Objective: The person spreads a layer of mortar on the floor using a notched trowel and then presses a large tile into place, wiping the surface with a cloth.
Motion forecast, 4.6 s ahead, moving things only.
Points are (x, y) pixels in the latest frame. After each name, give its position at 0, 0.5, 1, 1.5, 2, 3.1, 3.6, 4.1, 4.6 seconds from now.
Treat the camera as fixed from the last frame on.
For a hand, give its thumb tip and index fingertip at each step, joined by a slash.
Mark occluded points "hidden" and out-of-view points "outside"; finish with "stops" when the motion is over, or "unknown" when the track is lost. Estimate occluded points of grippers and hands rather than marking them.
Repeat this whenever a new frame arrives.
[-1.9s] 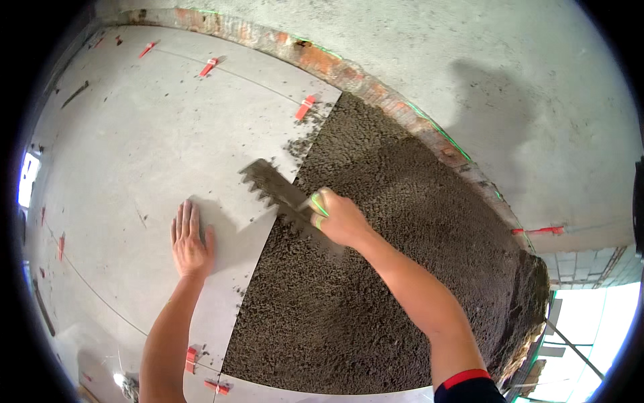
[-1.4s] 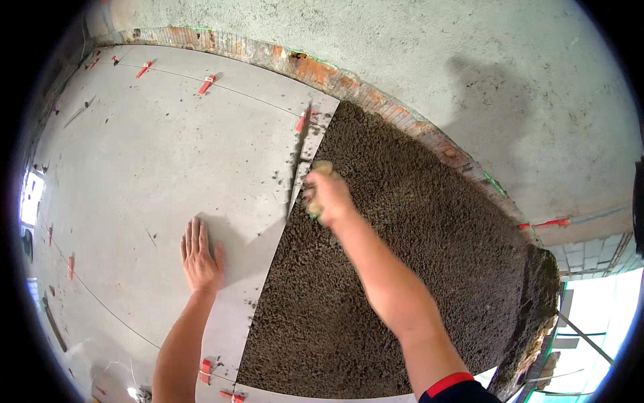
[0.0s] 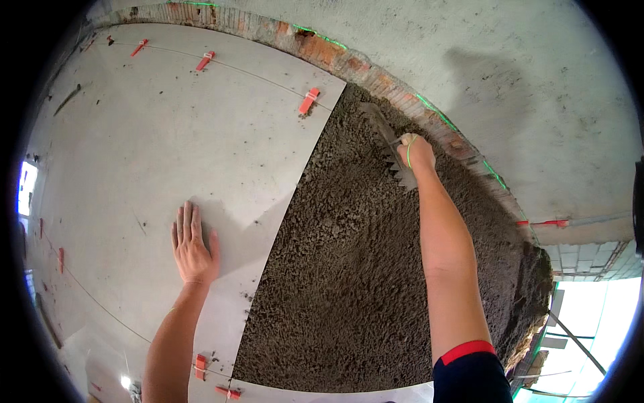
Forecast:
notched steel trowel: (389, 146) (347, 194) (306, 279) (285, 360) (318, 313) (359, 344) (360, 341) (359, 335) (369, 240)
right hand: (398, 146)/(407, 142) (370, 202)/(374, 187) (335, 300)/(341, 288) (316, 381)/(314, 367) (337, 335)/(332, 315) (384, 362)/(383, 349) (389, 337)/(376, 333) (380, 323)/(377, 316) (393, 206)/(388, 206)

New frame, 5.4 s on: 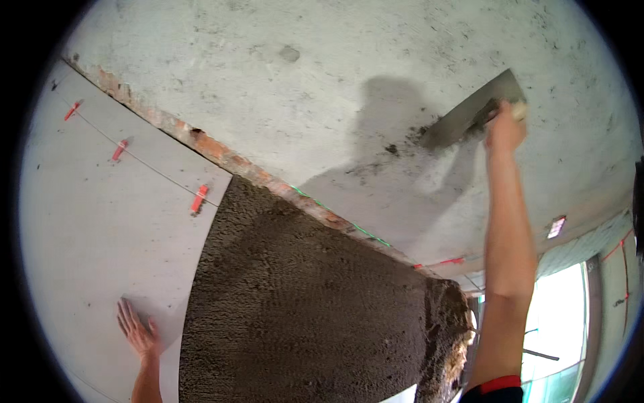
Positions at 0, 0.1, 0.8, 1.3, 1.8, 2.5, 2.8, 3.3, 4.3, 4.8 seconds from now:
notched steel trowel: (475, 113) (511, 100) (353, 251) (232, 229) (230, 217) (220, 246) (208, 285) (195, 352) (204, 378) outside
left hand: (140, 322)/(120, 301) (141, 320)/(122, 301) (142, 317)/(119, 298) (147, 319)/(123, 300) (151, 322)/(124, 303) (149, 318)/(124, 299) (148, 313)/(123, 296) (145, 306)/(125, 292) (161, 374)/(148, 356) (161, 380)/(147, 361)
right hand: (490, 96)/(492, 102) (538, 83)/(536, 89) (374, 219)/(374, 221) (241, 189)/(242, 189) (240, 174)/(239, 180) (227, 194)/(227, 199) (209, 231)/(211, 235) (184, 305)/(194, 301) (209, 351)/(220, 346) outside

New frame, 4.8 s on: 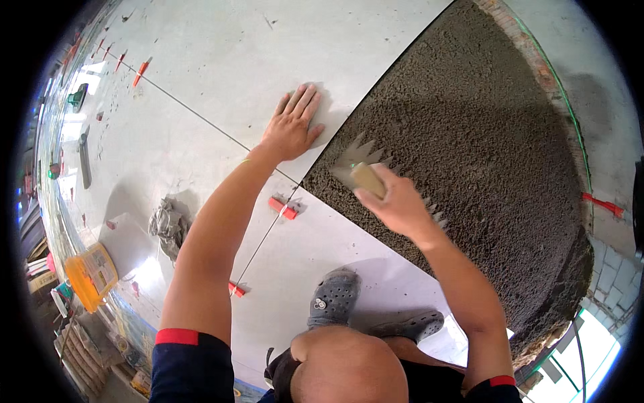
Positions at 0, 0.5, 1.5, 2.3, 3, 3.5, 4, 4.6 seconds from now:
notched steel trowel: (377, 186) (349, 195) (440, 266) (485, 300) (503, 319) (510, 325) (526, 338) (487, 336)
left hand: (317, 125)/(317, 95) (323, 126)/(320, 94) (279, 137)/(277, 112) (344, 305)/(323, 285) (359, 318)/(342, 303) (377, 312)/(365, 295) (415, 291)/(411, 272) (450, 294)/(450, 279)
right hand: (360, 189)/(370, 170) (327, 202)/(338, 184) (418, 283)/(424, 269) (474, 313)/(475, 297) (495, 329)/(497, 321) (503, 331)/(505, 326) (519, 345)/(523, 341) (490, 334)/(490, 334)

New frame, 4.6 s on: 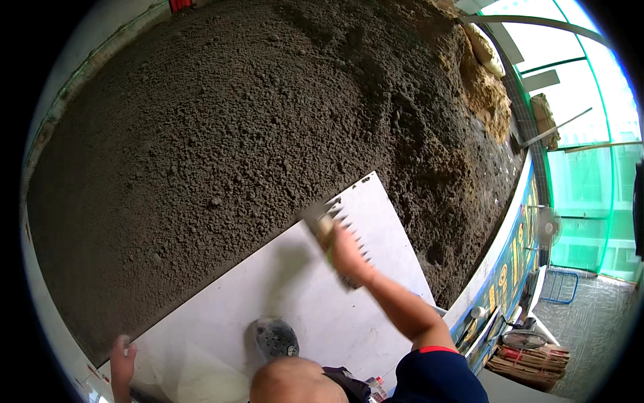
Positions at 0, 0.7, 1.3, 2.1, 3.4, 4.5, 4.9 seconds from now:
notched steel trowel: (335, 242) (330, 194) (308, 184) (341, 144) hidden hidden hidden
crumpled gray cloth: outside outside outside outside outside (107, 385) (112, 373)
left hand: (133, 344)/(126, 335) (164, 352)/(155, 349) (193, 355)/(180, 353) (197, 359)/(178, 350) (163, 386)/(157, 384) (108, 377)/(106, 376) (106, 364)/(106, 361)
right hand: (334, 236)/(339, 231) (323, 217)/(313, 208) (305, 201)/(300, 194) (346, 148)/(337, 149) (275, 347)/(258, 340) (162, 358)/(153, 340) (157, 362)/(148, 347)

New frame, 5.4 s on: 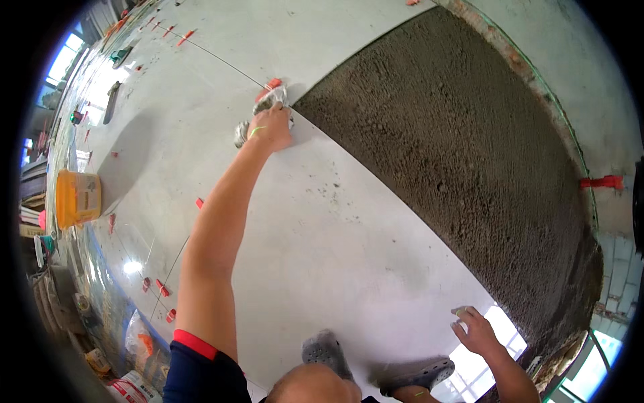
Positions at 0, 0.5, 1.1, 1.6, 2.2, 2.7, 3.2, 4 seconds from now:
crumpled gray cloth: (263, 117) (344, 202) (305, 185) (239, 138) (325, 232) (395, 278) (430, 281) (481, 378)
left hand: (278, 130)/(282, 117) (342, 215)/(348, 199) (326, 189)/(330, 173) (251, 139)/(250, 125) (291, 219)/(281, 197) (303, 231)/(292, 209) (413, 290)/(418, 270) (336, 288)/(331, 256)
right hand: (455, 326)/(455, 313) (428, 314)/(427, 303) (385, 317)/(384, 308) (383, 307)/(383, 299) (314, 263)/(335, 219) (404, 278)/(410, 261) (436, 301)/(441, 283) (477, 371)/(485, 365)

